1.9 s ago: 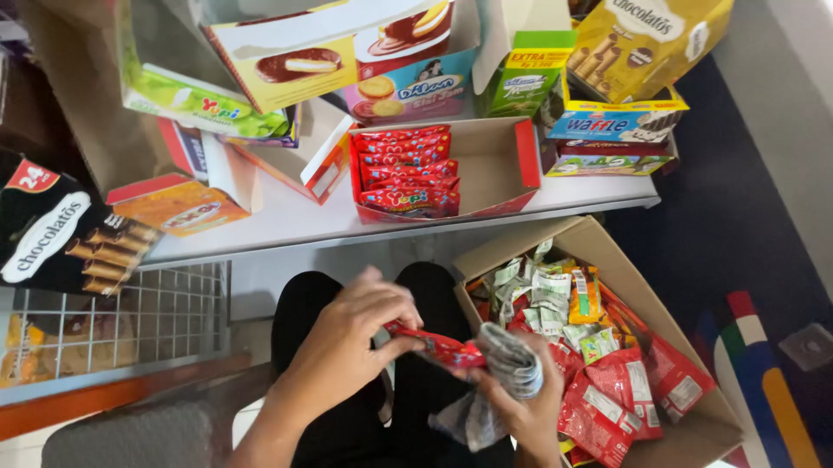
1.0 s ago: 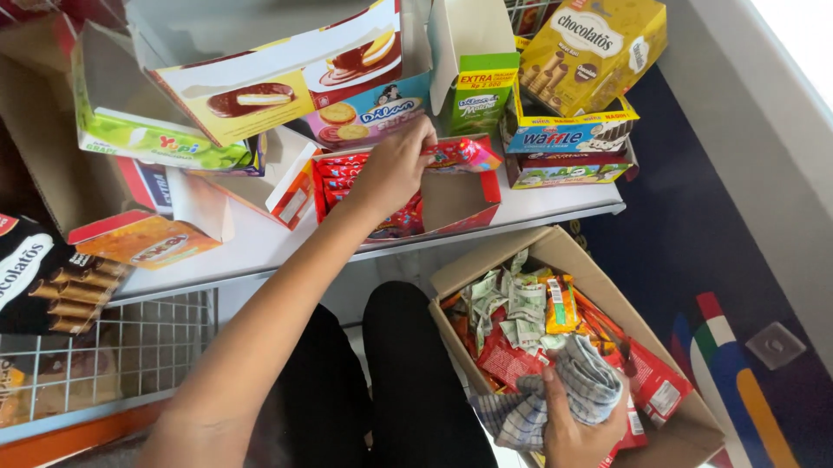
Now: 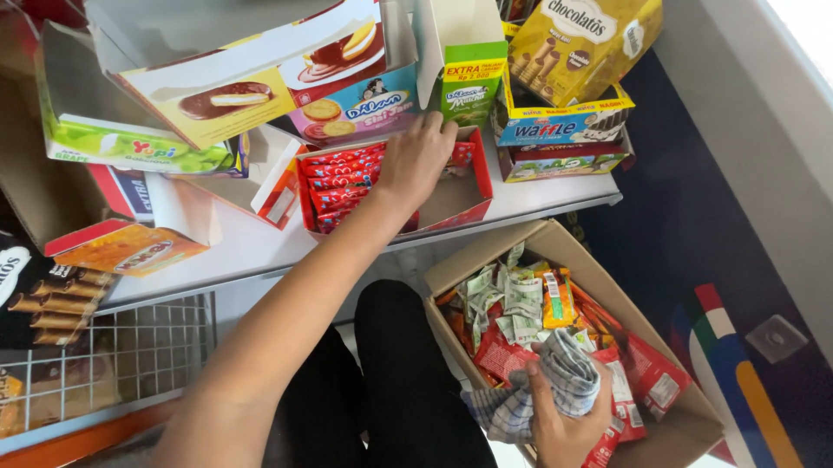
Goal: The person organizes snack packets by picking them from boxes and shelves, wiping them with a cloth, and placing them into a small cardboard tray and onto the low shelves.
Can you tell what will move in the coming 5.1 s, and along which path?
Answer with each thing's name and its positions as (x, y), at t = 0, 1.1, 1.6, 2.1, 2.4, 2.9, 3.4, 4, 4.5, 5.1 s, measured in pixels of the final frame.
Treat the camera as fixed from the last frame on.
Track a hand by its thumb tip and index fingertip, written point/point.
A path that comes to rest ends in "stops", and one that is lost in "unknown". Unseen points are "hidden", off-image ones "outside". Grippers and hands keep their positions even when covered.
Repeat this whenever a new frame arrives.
checkered cloth: (549, 386) (638, 431) (464, 427) (379, 390) (356, 364) (330, 393) (326, 415) (320, 413) (319, 407) (372, 354)
red Yupi candy packet: (655, 377) (652, 354) (455, 348) (364, 352) (353, 370) (311, 367) (314, 356) (322, 355) (335, 356) (338, 340)
left hand: (436, 143)/(442, 134) (496, 374)/(501, 349) (385, 358)/(440, 339) (335, 386)/(366, 329) (322, 392)/(359, 362) (267, 402)/(321, 327) (259, 382)/(320, 322) (261, 381)/(330, 326) (265, 381)/(345, 327) (290, 347)/(356, 315)
right hand: (530, 366)/(562, 349) (636, 399)/(674, 383) (478, 427)/(474, 395) (382, 390)/(401, 347) (369, 356)/(373, 322) (350, 391)/(350, 359) (349, 414)/(356, 381) (333, 428)/(326, 388) (333, 420)/(325, 384) (377, 356)/(378, 327)

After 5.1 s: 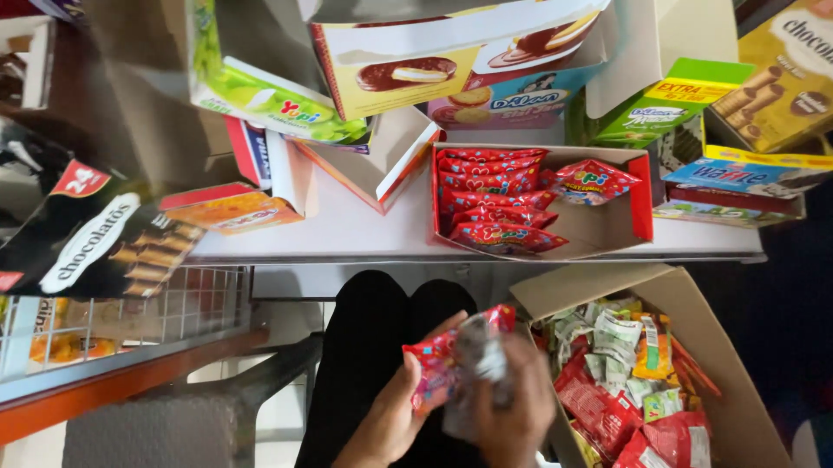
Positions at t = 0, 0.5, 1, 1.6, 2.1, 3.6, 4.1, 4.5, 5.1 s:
checkered cloth: (476, 371) (456, 381) (560, 411) (562, 423) outside (598, 400) (596, 397) (503, 446) (594, 390)
red Yupi candy packet: (452, 354) (507, 322) (580, 379) (549, 426) (598, 422) (549, 416) (550, 416) (484, 362) (524, 395)
left hand: (406, 354)/(459, 323) (414, 362)/(468, 299) (481, 371)/(520, 330) (486, 407)/(531, 357) (502, 424)/(513, 334) (489, 397)/(553, 382) (504, 420)/(553, 389) (448, 361)/(399, 279) (487, 376)/(505, 348)
right hand: (478, 372)/(490, 345) (453, 391)/(474, 355) (557, 418)/(584, 390) (575, 425)/(605, 397) outside (587, 389)/(619, 366) (596, 380)/(633, 361) (468, 446)/(507, 382) (588, 377)/(641, 371)

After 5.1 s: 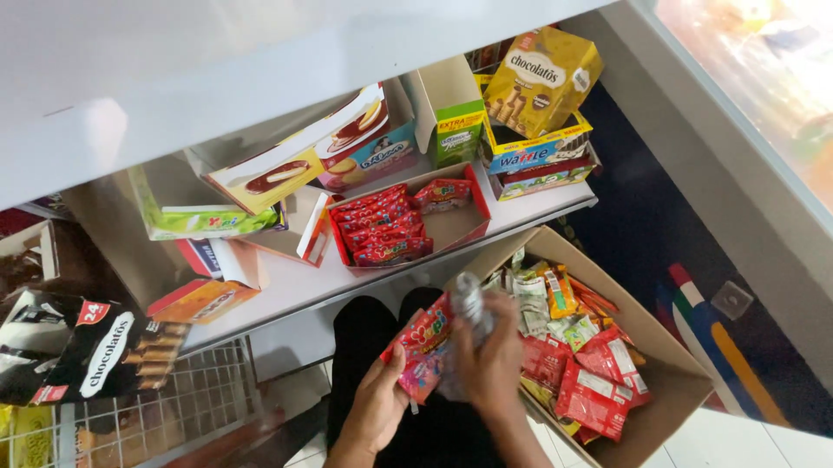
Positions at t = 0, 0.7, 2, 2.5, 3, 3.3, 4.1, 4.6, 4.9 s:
checkered cloth: (466, 325) (428, 372) (568, 388) (552, 388) (561, 423) (612, 440) (459, 419) (374, 394) (349, 413)
red Yupi candy packet: (422, 346) (438, 323) (464, 200) (458, 213) (448, 218) stops
red Yupi candy packet: (594, 399) (594, 399) (594, 399) (594, 399) (594, 399) (587, 394) (429, 351) (354, 380) (352, 363)
left hand: (398, 343)/(421, 325) (389, 338)/(417, 331) (448, 189)/(450, 176) (438, 203)/(440, 201) (465, 239)/(464, 208) (499, 353)/(505, 325) (395, 340)/(428, 320) (320, 390)/(356, 335) (305, 380)/(337, 333)
right hand: (460, 318)/(489, 301) (430, 378)/(437, 356) (564, 380)/(582, 361) (543, 380)/(560, 359) (550, 386)/(570, 360) (599, 404)/(616, 377) (485, 436)/(453, 388) (391, 390)/(387, 371) (372, 426)/(359, 405)

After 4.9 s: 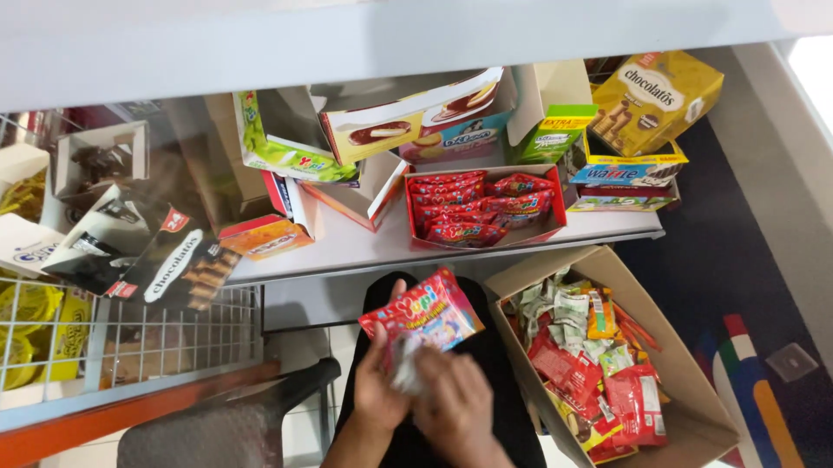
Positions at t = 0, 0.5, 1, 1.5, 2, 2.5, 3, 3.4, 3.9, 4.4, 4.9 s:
checkered cloth: (409, 367) (406, 378) (390, 370) (387, 366) (414, 359) (419, 353) (494, 379) (424, 377) (400, 370) (391, 363) (416, 362)
red Yupi candy packet: (424, 319) (432, 322) (418, 328) (401, 321) (423, 326) (437, 324) (439, 343) (445, 308) (428, 308) (407, 304) (404, 304)
left hand: (373, 325)/(405, 288) (380, 333)/(419, 293) (361, 348)/(412, 304) (346, 342)/(389, 293) (371, 330)/(408, 292) (386, 335)/(425, 298) (387, 319)/(423, 285) (411, 336)/(422, 305) (383, 332)/(415, 332) (369, 328)/(403, 305) (370, 323)/(398, 286)
right hand: (426, 384)/(422, 361) (428, 386)/(422, 359) (398, 384)/(396, 350) (406, 385)/(396, 352) (425, 368)/(429, 337) (433, 361)/(434, 328) (478, 346)/(478, 330) (421, 387)/(430, 347) (415, 378)/(418, 351) (395, 373)/(394, 343) (416, 369)/(417, 345)

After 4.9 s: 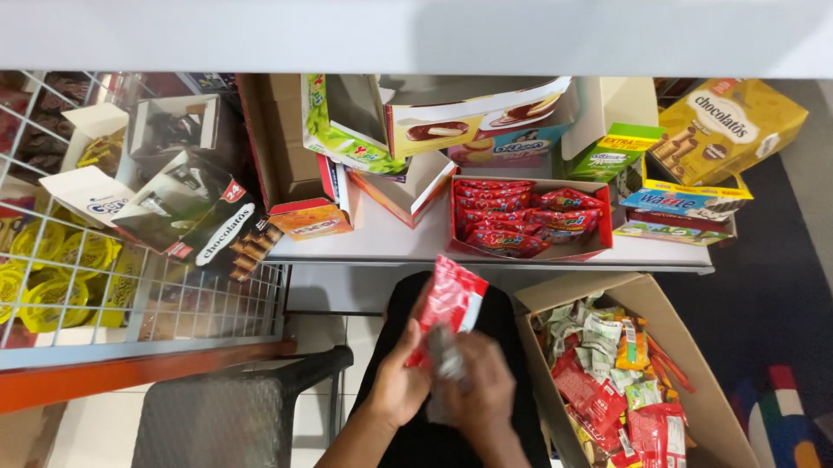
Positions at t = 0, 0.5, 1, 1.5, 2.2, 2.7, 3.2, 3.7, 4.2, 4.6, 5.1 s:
checkered cloth: (445, 364) (444, 348) (441, 370) (506, 389) (480, 336) (488, 337) (474, 344) (483, 358) (536, 390) (478, 370) (482, 361)
red Yupi candy packet: (448, 306) (456, 303) (440, 300) (450, 379) (454, 330) (445, 315) (446, 312) (493, 318) (488, 345) (472, 304) (495, 321)
left hand: (408, 319)/(435, 286) (412, 322)/(446, 290) (397, 337)/(433, 285) (424, 342)/(424, 288) (436, 327)/(452, 298) (408, 315)/(435, 291) (409, 309)/(436, 285) (454, 332)/(481, 319) (442, 331)/(469, 330) (461, 328)/(454, 287) (463, 347)/(485, 302)
right hand: (444, 371)/(448, 348) (444, 351)/(451, 320) (418, 372)/(456, 328) (497, 387)/(484, 349) (486, 320)/(501, 300) (491, 319)/(508, 298) (483, 336)/(501, 319) (487, 352)/(507, 324) (543, 345)/(554, 319) (483, 359)/(506, 339) (486, 359)/(504, 334)

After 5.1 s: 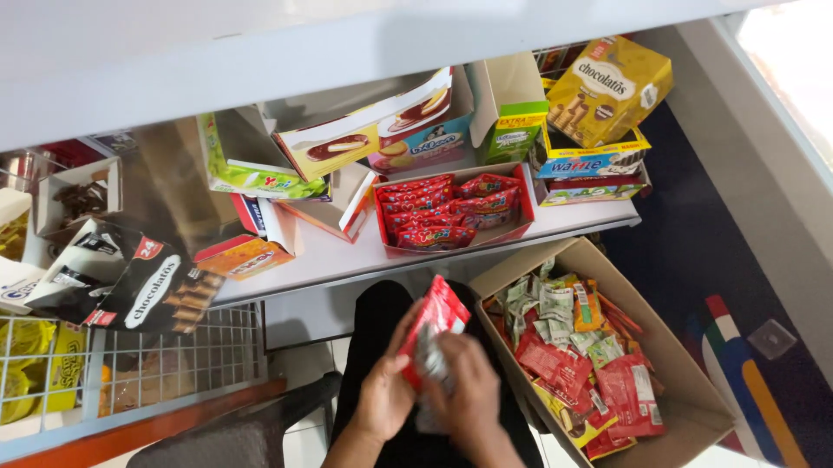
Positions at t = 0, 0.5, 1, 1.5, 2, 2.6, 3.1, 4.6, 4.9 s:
checkered cloth: (432, 367) (447, 370) (512, 394) (568, 406) (563, 394) (553, 393) (556, 390) (477, 395) (458, 381)
red Yupi candy packet: (433, 325) (430, 331) (472, 351) (519, 200) (501, 208) (520, 206) (515, 214) (468, 234) (468, 234)
red Yupi candy packet: (630, 394) (630, 394) (630, 394) (630, 394) (630, 394) (630, 394) (630, 394) (420, 349) (361, 342)
left hand: (401, 358)/(425, 308) (390, 344)/(416, 304) (444, 345)/(444, 329) (497, 199)/(483, 191) (470, 204)/(475, 200) (500, 202)/(496, 192) (497, 223)/(513, 191) (354, 328)/(421, 302) (308, 354)/(350, 297)
right hand: (437, 364)/(448, 336) (413, 389)/(447, 335) (491, 386)/(491, 351) (568, 375)/(578, 358) (564, 364)/(571, 348) (547, 362)/(554, 348) (550, 359)/(557, 343) (469, 418)/(463, 401) (431, 389)/(451, 349)

